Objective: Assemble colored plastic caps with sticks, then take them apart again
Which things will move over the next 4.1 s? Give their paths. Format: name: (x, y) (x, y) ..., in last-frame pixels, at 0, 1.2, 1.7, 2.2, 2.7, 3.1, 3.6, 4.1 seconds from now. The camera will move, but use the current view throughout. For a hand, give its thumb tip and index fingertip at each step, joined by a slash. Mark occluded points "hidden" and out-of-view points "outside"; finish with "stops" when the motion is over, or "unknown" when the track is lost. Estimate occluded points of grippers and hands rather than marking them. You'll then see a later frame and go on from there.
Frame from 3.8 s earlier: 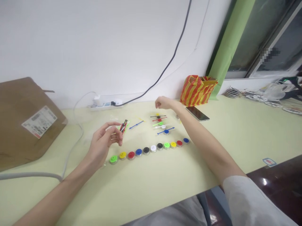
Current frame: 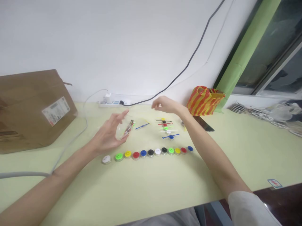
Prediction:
yellow cap with stick: (163, 119) (122, 128) hidden hidden hidden hidden (111, 138) (112, 138)
black cap with stick: (164, 122) (164, 122) (164, 122) (153, 110) (127, 130) (125, 133) (114, 137) (116, 138)
red cap with stick: (165, 125) (165, 125) (165, 125) (165, 125) (165, 125) (165, 125) (157, 119) (131, 116)
clear plastic bag: (126, 124) (123, 124) (123, 124) (121, 126) (123, 127) (123, 126) (116, 129) (117, 129)
left hand: (127, 133)/(128, 111) (133, 132)/(121, 105) (130, 130)/(119, 106) (129, 130)/(119, 109) (130, 131)/(125, 112) (128, 127)/(123, 111) (119, 119)/(115, 112) (120, 121)/(120, 112)
right hand: (157, 111)/(153, 112) (130, 118)/(129, 120) (170, 121)/(167, 119) (161, 110)/(161, 110) (133, 118)/(123, 119) (163, 116)/(158, 114) (168, 119)/(167, 120) (148, 113)/(148, 115)

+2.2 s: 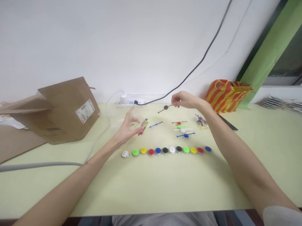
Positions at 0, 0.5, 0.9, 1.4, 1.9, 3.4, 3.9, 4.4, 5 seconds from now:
black cap with stick: (166, 107) (143, 127) (140, 130) (130, 133) (132, 134) hidden (132, 134) (134, 132) hidden
red cap with stick: (178, 123) (178, 123) (178, 123) (170, 117) (145, 113) (144, 126) (136, 129) (137, 121) (136, 124)
left hand: (143, 127)/(134, 107) (145, 128)/(140, 110) (143, 124)/(137, 109) (134, 116)/(131, 110) (135, 118)/(135, 110) unknown
right hand: (175, 107)/(174, 107) (147, 115)/(138, 117) (177, 113)/(171, 112) (182, 117)/(181, 117) (162, 110)/(162, 113) (153, 118)/(153, 123) (143, 123)/(139, 128) (144, 116)/(144, 119) (166, 116)/(162, 115)

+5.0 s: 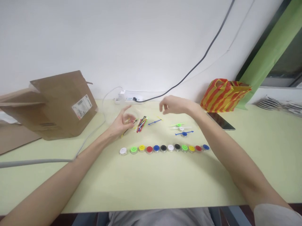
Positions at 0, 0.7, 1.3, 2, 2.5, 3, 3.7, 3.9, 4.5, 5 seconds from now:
yellow cap with stick: (125, 132) (127, 132) (129, 131) (132, 130) (129, 130) hidden hidden hidden hidden hidden
black cap with stick: hidden hidden hidden (133, 125) (130, 126) (127, 117) (135, 125) (139, 129) hidden hidden
red cap with stick: (134, 121) hidden hidden hidden hidden (127, 113) (137, 120) (141, 124) hidden hidden
green cap with stick: (179, 126) (151, 103) (136, 124) (130, 119) (127, 117) (125, 108) (137, 114) (142, 119) (138, 114) (138, 115)
white cap with stick: (181, 129) (181, 129) (181, 129) (181, 129) (181, 129) (201, 130) (136, 82) (136, 85) (129, 117) (128, 119)
clear plastic bag: (131, 120) (132, 120) (135, 123) (130, 117) (125, 114) (119, 104) (132, 108) (136, 112) (131, 110) (133, 110)
left hand: (136, 125)/(132, 106) (137, 125)/(132, 107) (141, 130)/(140, 108) (136, 123)/(132, 107) (136, 122)/(131, 109) (138, 120)/(129, 106) (145, 129)/(142, 111) (147, 133)/(146, 112) (143, 122)/(140, 111) (144, 123)/(141, 113)
right hand: (165, 114)/(161, 113) (154, 100)/(156, 102) (141, 108)/(136, 106) (177, 131)/(176, 127) (185, 128)/(183, 123) (199, 132)/(195, 129) (142, 77)/(148, 79) (138, 83)/(142, 84) (178, 128)/(174, 123) (185, 137)/(183, 134)

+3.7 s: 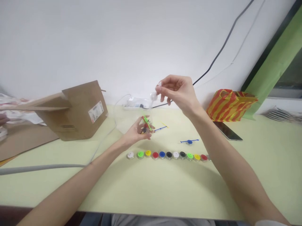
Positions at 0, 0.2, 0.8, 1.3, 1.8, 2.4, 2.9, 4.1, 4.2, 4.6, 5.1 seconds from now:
black cap with stick: (144, 130) (147, 134) hidden hidden hidden (148, 132) (151, 134) (160, 116) (171, 111) hidden hidden
red cap with stick: (146, 126) (149, 130) hidden hidden hidden (150, 128) hidden (165, 113) (176, 109) hidden hidden
green cap with stick: (147, 120) (151, 125) (148, 120) (148, 121) (152, 128) (153, 125) (158, 126) (165, 106) (176, 100) (192, 121) hidden
white cap with stick: (154, 96) (152, 98) (141, 123) (140, 125) (139, 130) (140, 130) (147, 130) hidden hidden hidden hidden
blue cap with stick: (190, 142) (190, 142) (190, 142) (192, 142) (190, 140) (160, 99) (148, 116) (157, 110) (168, 105) (187, 124) hidden
clear plastic bag: (142, 115) (145, 118) (142, 116) (143, 117) (148, 121) (147, 122) (153, 124) (158, 102) (169, 100) (189, 123) (193, 125)
left hand: (154, 135)/(151, 117) (155, 139)/(154, 118) (151, 128)/(148, 118) (152, 129)/(149, 120) (154, 136)/(153, 125) (152, 139)/(151, 118) (155, 140)/(154, 118) (152, 125)/(152, 120) (150, 124)/(152, 119) (152, 126)/(154, 122) (146, 127)/(149, 126)
right hand: (156, 90)/(159, 91) (151, 94)/(154, 95) (185, 136)/(180, 131) (191, 145)/(189, 142) (188, 138)/(186, 133) (161, 92)/(162, 90) (144, 106)/(149, 108) (163, 96)/(166, 100) (173, 93)/(176, 96) (189, 116)/(188, 115) (189, 114)/(186, 111)

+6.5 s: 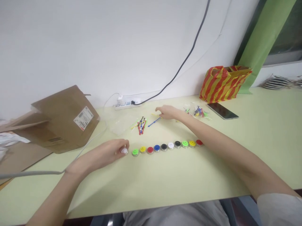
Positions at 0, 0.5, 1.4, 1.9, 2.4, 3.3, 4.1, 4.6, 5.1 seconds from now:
white plastic cap: (125, 151) (152, 136) stops
white plastic stick: hidden hidden hidden hidden (148, 128) (149, 132) (149, 135) stops
left hand: (127, 150)/(126, 153) (146, 130)/(148, 130) (134, 131)/(143, 132) (137, 132)/(145, 130) (148, 132)/(150, 133) (145, 129)/(143, 135) (145, 133)/(142, 138) stops
right hand: (160, 115)/(156, 110) (161, 115)/(156, 112) (146, 128)/(141, 130) (145, 123)/(146, 126) (143, 123)/(148, 121) (156, 132)/(160, 132) (157, 134)/(161, 134) (158, 134)/(161, 134) (158, 136)/(158, 135)

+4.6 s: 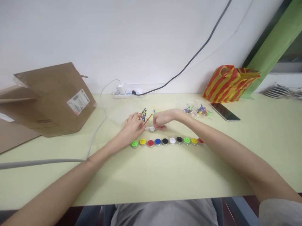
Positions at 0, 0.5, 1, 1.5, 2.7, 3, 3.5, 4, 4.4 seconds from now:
white plastic cap: (152, 129) (152, 129) (155, 124) (169, 116) hidden hidden hidden hidden hidden
white plastic stick: (150, 128) (149, 129) (153, 124) (166, 116) hidden hidden hidden hidden hidden
green plastic cap: (135, 144) (135, 144) (135, 144) (135, 144) (142, 125) (146, 128) (148, 128) (147, 126) (150, 128)
left hand: (145, 126)/(141, 131) (145, 126)/(141, 131) (145, 122)/(144, 126) (142, 122)/(146, 121) (143, 128)/(141, 127) (146, 129)/(146, 128) (149, 129)/(148, 128) (147, 127)/(145, 128) (146, 126)/(147, 130)
right hand: (160, 128)/(162, 128) (159, 130)/(159, 129) (164, 123)/(166, 124) (175, 119)/(178, 119) (156, 114)/(154, 117) (154, 115)/(149, 116) (153, 118)/(151, 119) (154, 118)/(151, 118) (156, 119)/(153, 120)

